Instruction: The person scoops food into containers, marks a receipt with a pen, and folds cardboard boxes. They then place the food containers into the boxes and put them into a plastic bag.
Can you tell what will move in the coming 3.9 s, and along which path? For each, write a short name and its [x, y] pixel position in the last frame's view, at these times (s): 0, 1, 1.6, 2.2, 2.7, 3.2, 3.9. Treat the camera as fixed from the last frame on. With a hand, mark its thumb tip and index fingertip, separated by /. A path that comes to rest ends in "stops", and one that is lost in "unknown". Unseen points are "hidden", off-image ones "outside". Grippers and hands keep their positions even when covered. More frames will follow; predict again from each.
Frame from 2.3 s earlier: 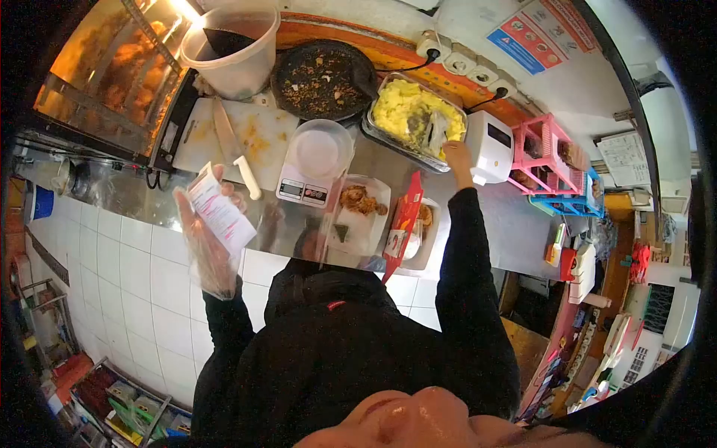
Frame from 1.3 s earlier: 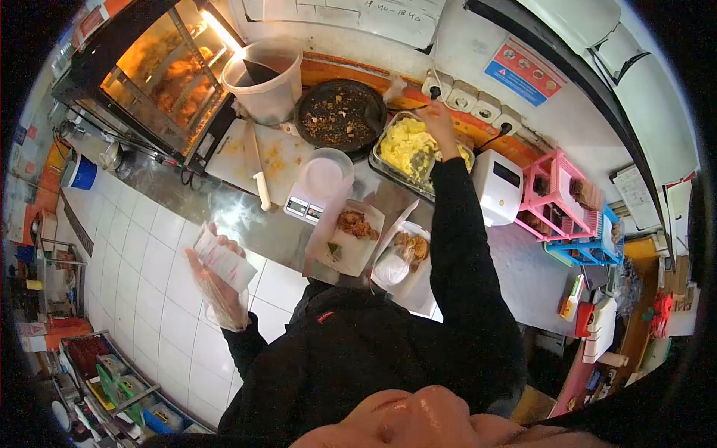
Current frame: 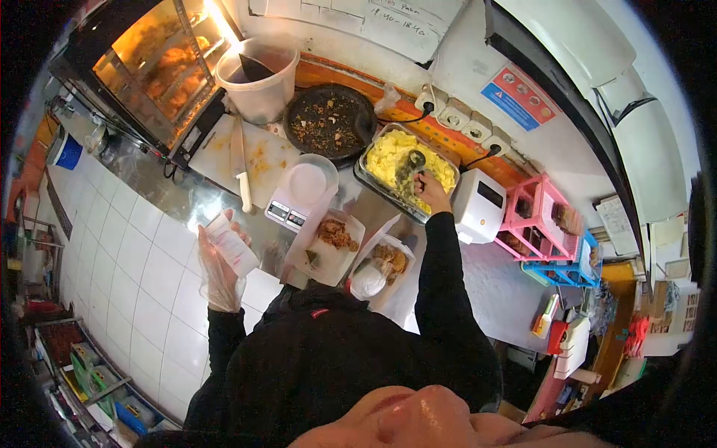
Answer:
paper receipt with pink marks: [231, 245] [249, 237] [243, 252] [243, 248] [266, 256] [368, 288] [369, 282]
black serving scoop: [417, 162] [412, 154] [418, 191] [423, 185] [437, 191] [417, 258] [404, 256]
takeaway box with chicken and rice: [379, 270] [379, 270] [379, 270] [379, 270] [379, 270] [379, 270] [395, 262]
left hand: [199, 226]/[230, 213] [219, 214]/[252, 206] [210, 232]/[241, 222] [212, 226]/[243, 217] [230, 226]/[273, 221] [375, 278]/[381, 281] [373, 269]/[380, 271]
right hand: [419, 174]/[417, 173] [422, 171]/[417, 149] [423, 200]/[419, 187] [435, 182]/[426, 180] [449, 201]/[447, 206] [433, 270]/[423, 265] [414, 270]/[410, 259]

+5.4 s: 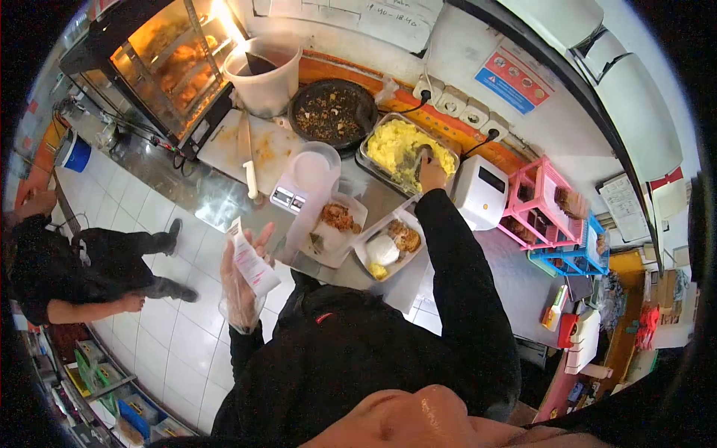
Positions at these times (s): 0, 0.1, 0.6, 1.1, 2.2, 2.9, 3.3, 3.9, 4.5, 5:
paper receipt with pink marks: [253, 262] [250, 260] [239, 235] [246, 227] [304, 257] [293, 254] [284, 262] [287, 268] [280, 284] [224, 275]
black serving scoop: [425, 155] [429, 155] [425, 173] [421, 177] [430, 156] [335, 245] [332, 250] [336, 251] [395, 144] [442, 159]
left hand: [229, 240]/[250, 234] [224, 236]/[245, 229] [219, 216]/[239, 209] [228, 206]/[245, 203] [306, 244]/[320, 242] [284, 239]/[299, 232] [281, 250]/[295, 244] [276, 252]/[291, 245] [265, 267]/[283, 257] [196, 257]/[223, 233]
right hand: [428, 168]/[425, 151] [434, 166]/[432, 151] [432, 186]/[436, 174] [421, 182]/[422, 185] [442, 155]/[448, 167] [353, 239]/[334, 234] [359, 250]/[336, 243] [355, 251]/[334, 241] [410, 147]/[403, 156] [437, 177]/[439, 170]

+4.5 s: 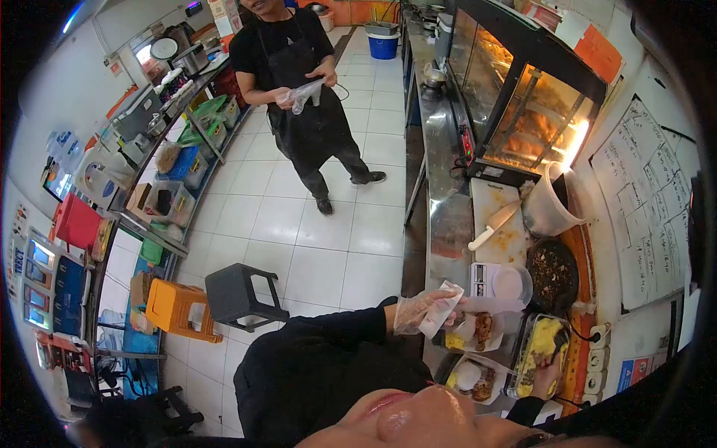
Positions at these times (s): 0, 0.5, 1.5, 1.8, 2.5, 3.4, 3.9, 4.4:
paper receipt with pink marks: [440, 309] [469, 267] [547, 212] [549, 192] [539, 177] [463, 145] [532, 212] [488, 431]
black serving scoop: [557, 339] [549, 381] stops
left hand: [455, 291]/[462, 302] [481, 240]/[499, 255] [551, 176]/[570, 217] [553, 161]/[571, 195] [542, 152]/[559, 182] [457, 124]/[477, 140] [542, 187]/[550, 217] [506, 369]/[501, 382]
right hand: [560, 351]/[551, 350] [532, 387]/[539, 385] [560, 382]/[568, 388] [586, 352]/[595, 359] [561, 310]/[573, 311] [547, 175]/[547, 172] [569, 301]/[573, 307] [462, 428]/[479, 422]

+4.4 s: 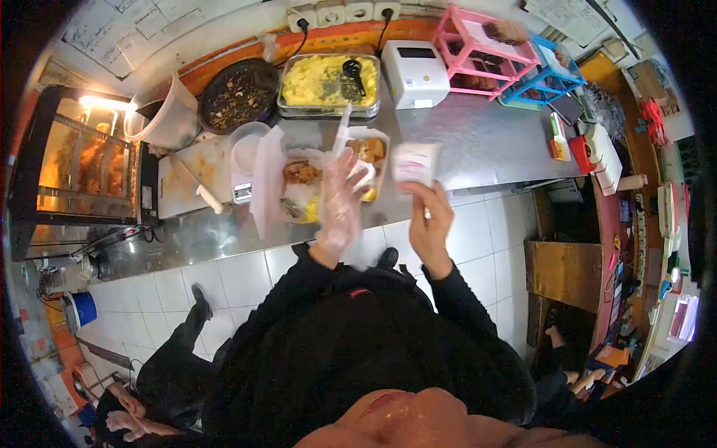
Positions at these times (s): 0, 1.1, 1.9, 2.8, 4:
paper receipt with pink marks: [416, 165] [429, 249] [427, 217] hidden [401, 149]
left hand: [328, 164]/[350, 154] [390, 264]/[402, 262] [393, 271]/[395, 259] [397, 262]/[398, 244] [285, 191]/[293, 182]
right hand: [416, 201]/[404, 184] [429, 262]/[422, 247] [436, 245]/[423, 213] [380, 222]/[367, 195] [382, 160]/[389, 148]

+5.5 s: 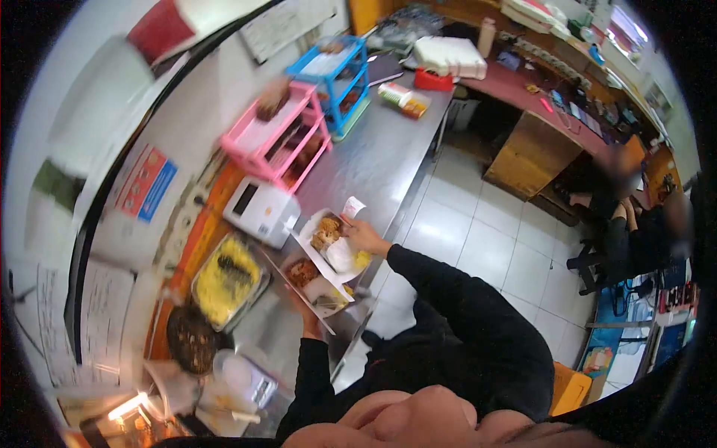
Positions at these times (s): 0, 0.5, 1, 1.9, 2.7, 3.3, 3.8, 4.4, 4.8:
paper receipt with pink marks: [353, 207] [391, 123] [469, 125] [547, 84] [532, 81] [529, 88] [547, 79] [482, 97] [447, 121]
takeaway box with chicken and rice: [334, 245] [360, 157] [361, 145] stops
takeaway box with chicken and green packet: [314, 286] [345, 193] [352, 172] stops
left hand: [291, 286]/[301, 278] [330, 197]/[328, 199] [435, 165]/[437, 173] [550, 84]/[542, 77] [533, 72]/[521, 68] [528, 79]/[518, 76] [547, 74]/[544, 72] [480, 89]/[467, 86] [442, 114]/[429, 117]
right hand: [343, 229]/[341, 214] [386, 143]/[384, 130] [473, 133]/[467, 117] [585, 153]/[585, 155] [601, 124]/[602, 124] [582, 92]/[585, 90] [559, 89]/[553, 90] [495, 101]/[498, 106] [377, 79]/[372, 78]

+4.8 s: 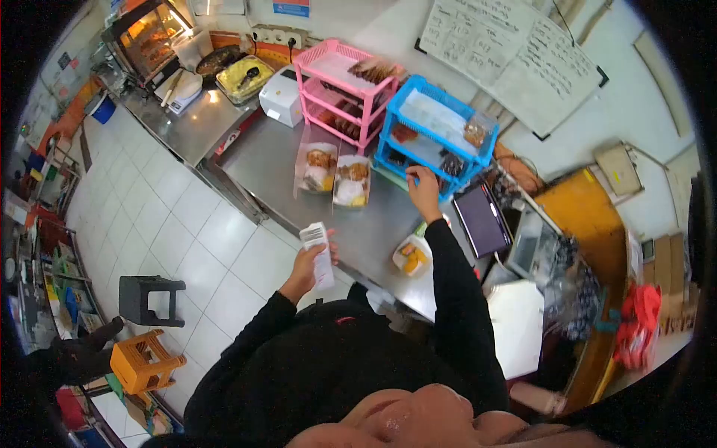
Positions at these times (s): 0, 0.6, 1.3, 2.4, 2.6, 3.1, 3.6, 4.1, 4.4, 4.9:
paper receipt with pink marks: [318, 254] [281, 271] [259, 223] [252, 194] [265, 179] [373, 159] [418, 200] [407, 357] [424, 438] [424, 437]
pen: hidden hidden hidden hidden [484, 249] [493, 246] [417, 277] [368, 405] outside hidden
left hand: [324, 247]/[331, 233] [272, 255]/[273, 247] [256, 207]/[262, 200] [239, 178]/[258, 170] [256, 163]/[274, 154] [369, 138]/[402, 133] [422, 199]/[441, 181] [418, 361]/[427, 358] [417, 441]/[429, 442] [420, 437]/[436, 440]
right hand: [409, 179]/[411, 171] [412, 136]/[414, 133] [368, 153]/[374, 161] [418, 188]/[415, 190] [485, 253]/[489, 257] [491, 250]/[493, 248] [405, 272]/[415, 266] [358, 407]/[365, 406] outside outside

